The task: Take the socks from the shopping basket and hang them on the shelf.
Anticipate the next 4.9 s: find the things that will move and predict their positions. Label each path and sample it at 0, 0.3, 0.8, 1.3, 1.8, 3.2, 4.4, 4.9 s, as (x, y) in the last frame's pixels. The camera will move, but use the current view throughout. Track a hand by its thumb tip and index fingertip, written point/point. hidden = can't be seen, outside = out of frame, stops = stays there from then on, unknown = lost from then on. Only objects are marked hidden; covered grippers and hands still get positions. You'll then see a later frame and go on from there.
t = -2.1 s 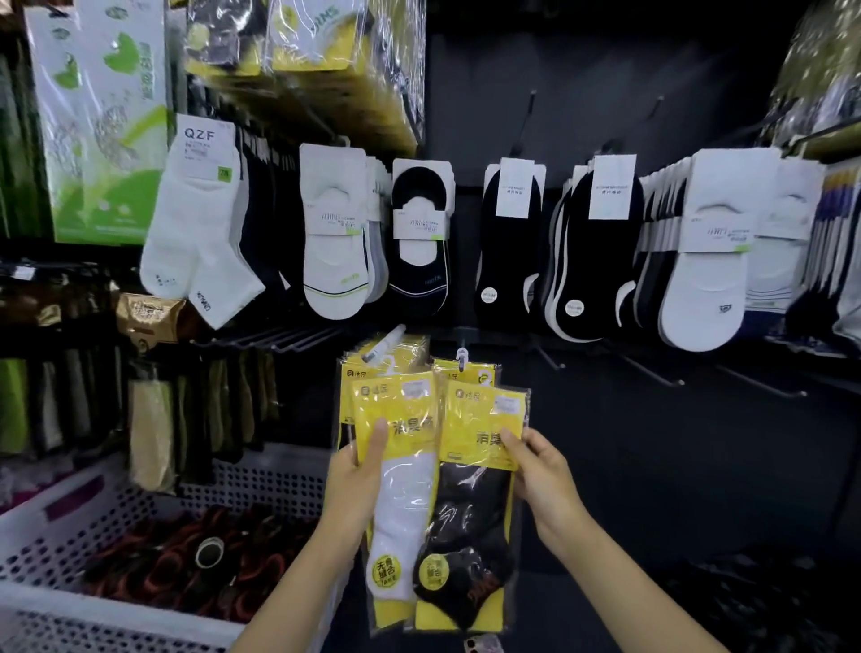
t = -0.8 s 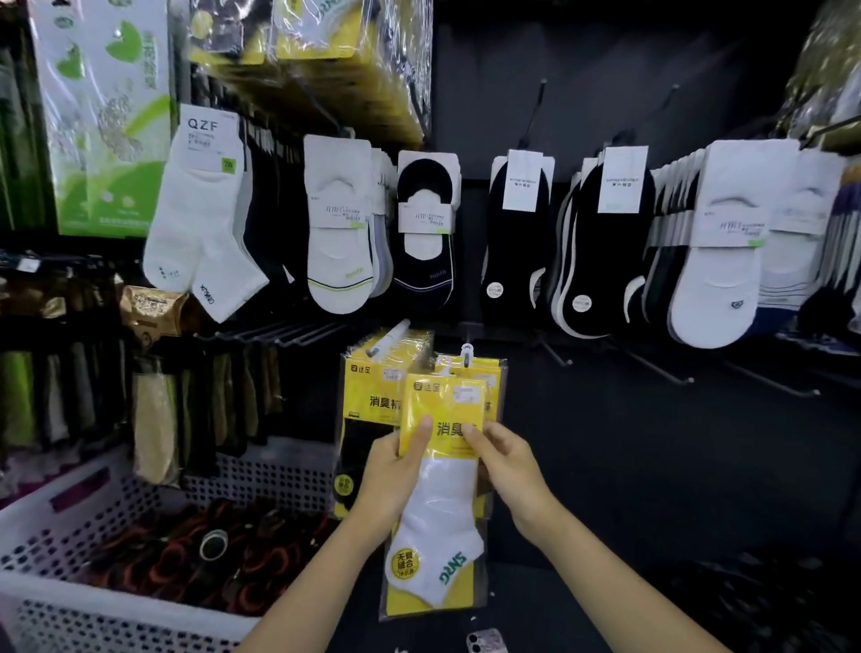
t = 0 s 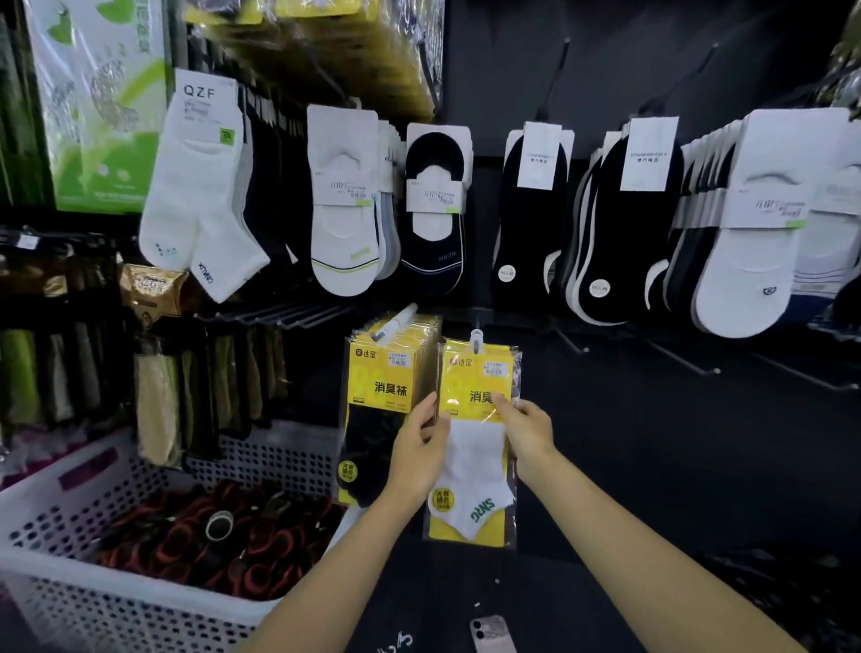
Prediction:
white sock pack with green logo: (475, 444) (474, 414) (464, 394) (464, 394) (464, 394) (464, 394) hidden hidden
black sock pack with red logo: hidden hidden hidden hidden hidden outside (473, 422) (484, 373)
white sock pack with red logo: hidden hidden hidden hidden hidden outside (375, 481) (437, 520)
left hand: (447, 409)/(434, 387) (453, 446)/(431, 419) outside outside outside (495, 624)/(474, 590) (352, 414)/(367, 427) (429, 441)/(427, 450)
right hand: (493, 394)/(492, 410) (514, 442)/(516, 445) outside outside outside (533, 586)/(535, 572) (509, 428)/(518, 430) (462, 447)/(463, 441)

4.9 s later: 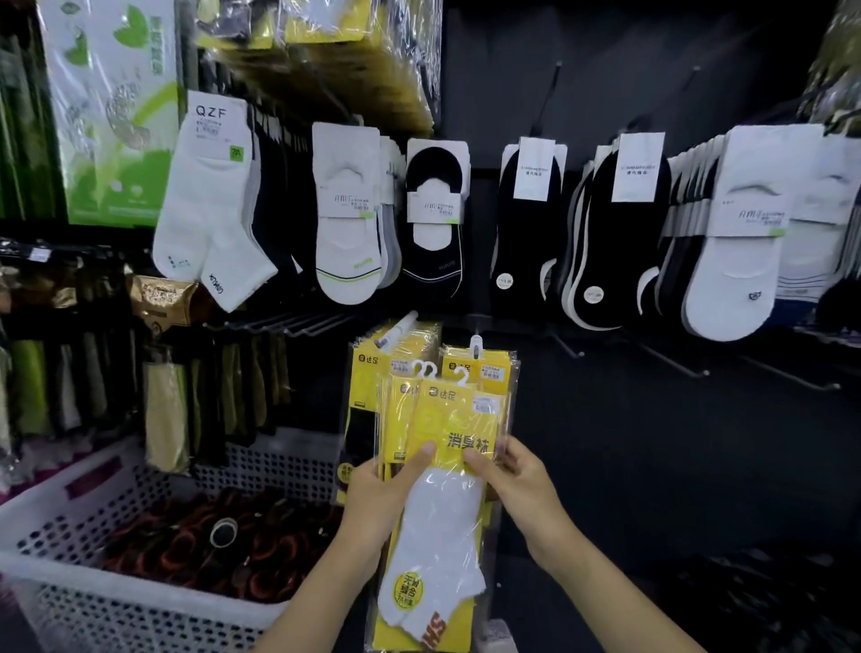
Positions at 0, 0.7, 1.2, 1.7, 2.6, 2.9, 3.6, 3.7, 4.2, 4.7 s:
white sock pack with red logo: (441, 518) (485, 471) (473, 431) (483, 393) hidden hidden hidden hidden hidden hidden
black sock pack with blue logo: hidden (377, 484) (374, 492) (444, 531) (478, 453) (474, 430) (475, 358) (475, 358) hidden hidden
black sock pack with yellow logo: hidden hidden hidden (403, 428) (372, 465) (387, 470) (489, 481) (485, 474) (477, 419) (479, 393)
left hand: (433, 442)/(431, 452) (356, 418)/(335, 469) (354, 425)/(336, 476) (442, 456)/(435, 457) (356, 406)/(336, 452) (377, 411)/(377, 447) (464, 429)/(456, 414) (456, 431)/(446, 411) (465, 411)/(440, 384) (465, 382)/(446, 364)
right hand: (465, 449)/(465, 443) (501, 407)/(494, 409) (502, 437)/(506, 444) (476, 449)/(466, 452) (498, 390)/(489, 386) (512, 423)/(516, 425) (508, 409)/(502, 401) (503, 404)/(498, 397) (491, 383)/(484, 398) (489, 367)/(486, 383)

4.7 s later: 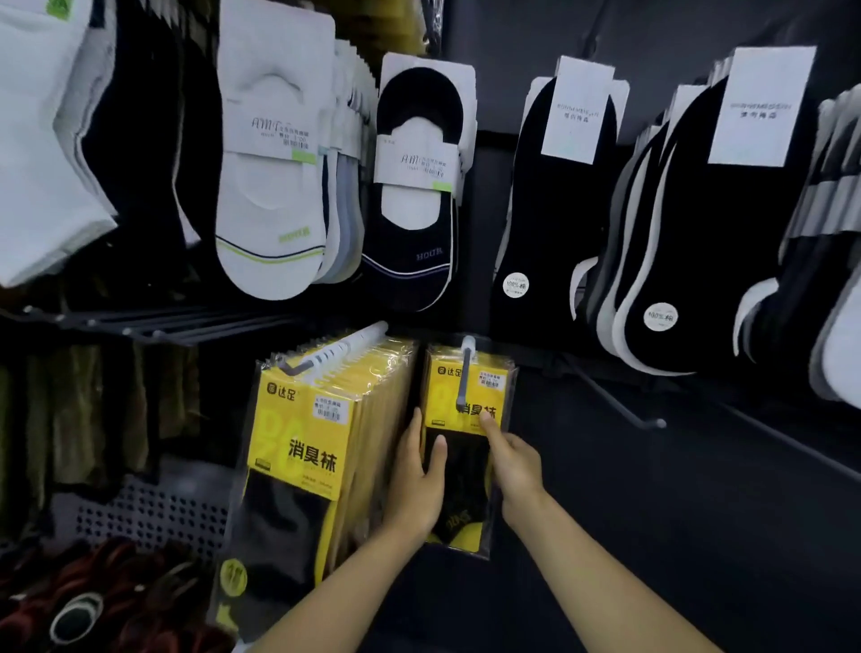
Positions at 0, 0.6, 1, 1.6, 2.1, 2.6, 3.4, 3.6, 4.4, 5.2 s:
black sock pack with yellow logo: (463, 451) (461, 406) stops
black sock pack with yellow logo: hidden outside outside outside outside outside outside outside outside (445, 569)
black sock pack with yellow logo: hidden hidden hidden hidden hidden hidden hidden hidden outside (229, 612)
plain black sock pack: hidden hidden hidden hidden hidden hidden outside outside (272, 599) (117, 427)
left hand: (444, 433)/(419, 401) outside outside outside outside outside outside outside outside/(348, 638) (197, 497)/(164, 562)
right hand: (481, 412)/(475, 435) outside outside outside outside outside outside outside (527, 621)/(507, 580) (511, 476)/(489, 483)

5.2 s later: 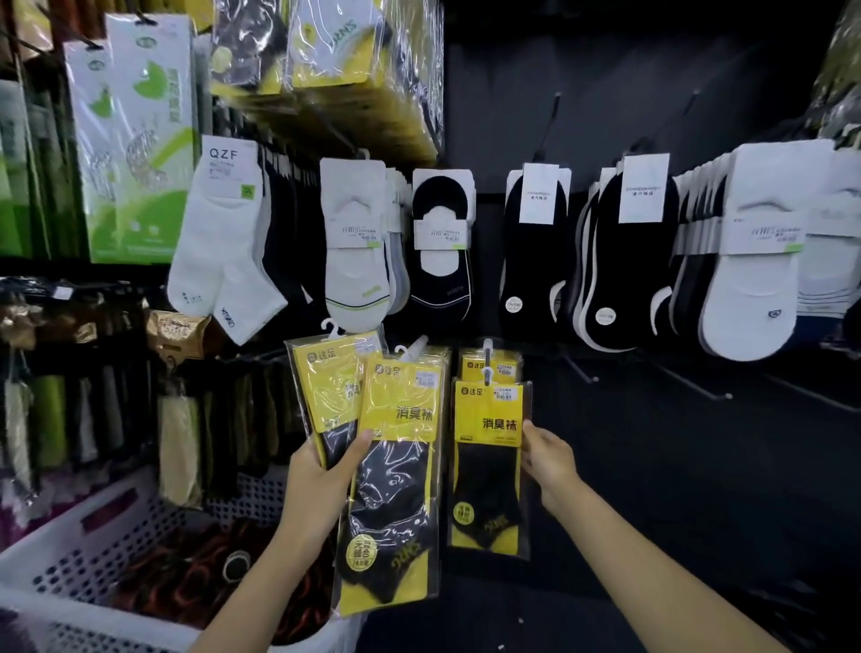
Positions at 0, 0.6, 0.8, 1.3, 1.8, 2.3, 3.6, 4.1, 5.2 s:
black sock pack with yellow logo: (393, 482) (479, 533) (503, 518) (490, 480) (504, 452) hidden hidden hidden hidden
plain black sock pack: (334, 404) (408, 468) (384, 468) (370, 460) (435, 492) (504, 496) (485, 420) stops
left hand: (370, 433)/(359, 464) (406, 442)/(398, 486) (374, 427)/(348, 477) (354, 422)/(357, 456) (429, 449)/(433, 456) (477, 468)/(457, 436) (483, 511)/(463, 484) outside outside
right hand: (522, 423)/(510, 430) (519, 425)/(504, 419) (525, 414)/(512, 411) (504, 403)/(502, 414) (500, 417)/(490, 425) (518, 422)/(511, 418) (535, 521)/(540, 514) outside outside

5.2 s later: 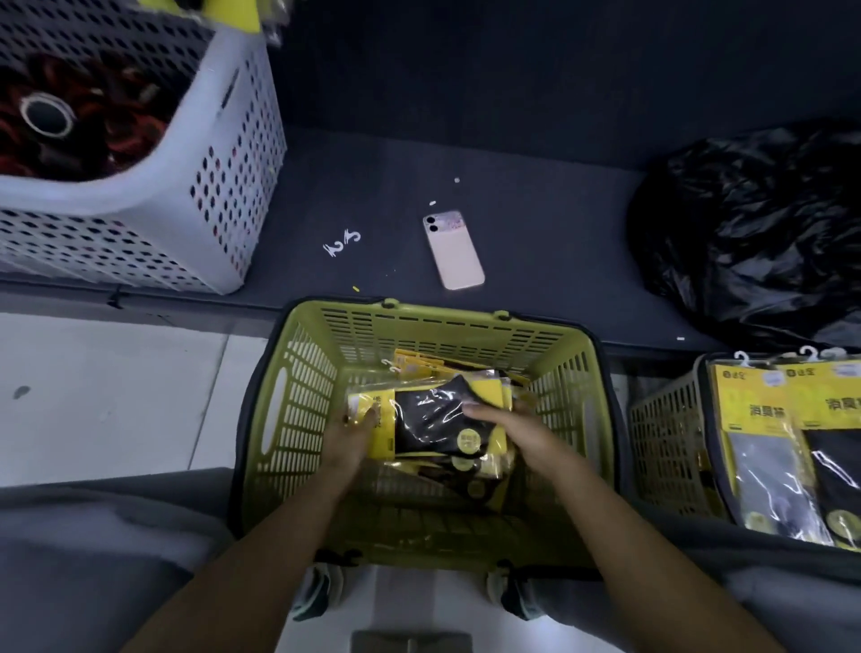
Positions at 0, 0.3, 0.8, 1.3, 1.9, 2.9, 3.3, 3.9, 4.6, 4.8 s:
black sock pack with red logo: (430, 419) (480, 333) outside hidden outside hidden hidden hidden hidden hidden
black sock pack with red logo: hidden hidden (286, 78) outside outside outside outside outside hidden hidden
left hand: (377, 406)/(355, 405) (369, 314)/(345, 315) (368, 28)/(354, 8) unknown
right hand: (461, 411)/(470, 401) (548, 322)/(538, 300) (625, 130)/(649, 97) outside outside unknown

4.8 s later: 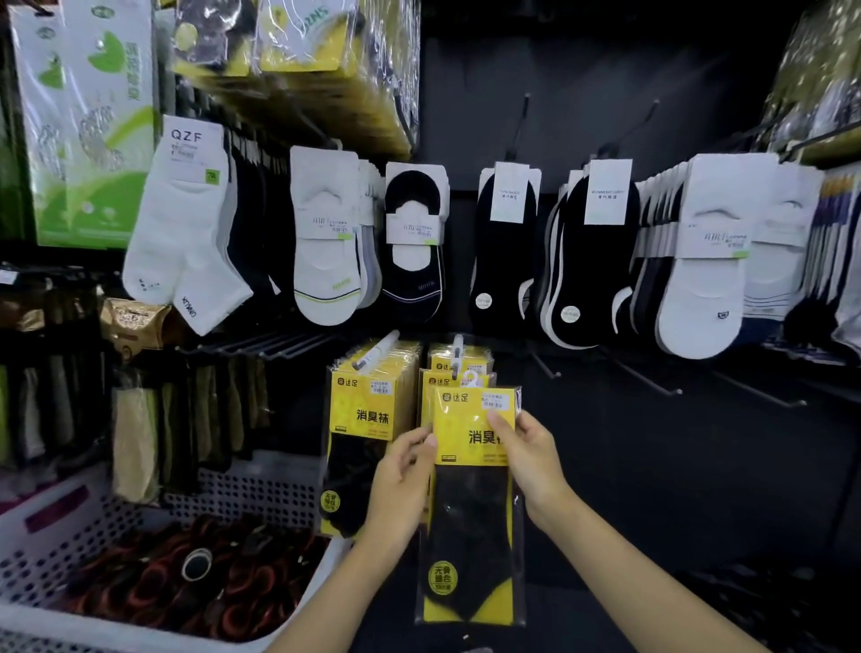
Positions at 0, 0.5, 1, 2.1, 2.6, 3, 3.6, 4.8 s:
dark gray sock pack: (472, 505) (457, 471) (455, 429) (454, 457) stops
left hand: (437, 436)/(437, 427) (433, 431)/(418, 406) (444, 401)/(420, 381) outside outside outside outside outside
right hand: (488, 410)/(480, 408) (470, 398)/(467, 407) (484, 419)/(480, 427) outside outside outside outside outside

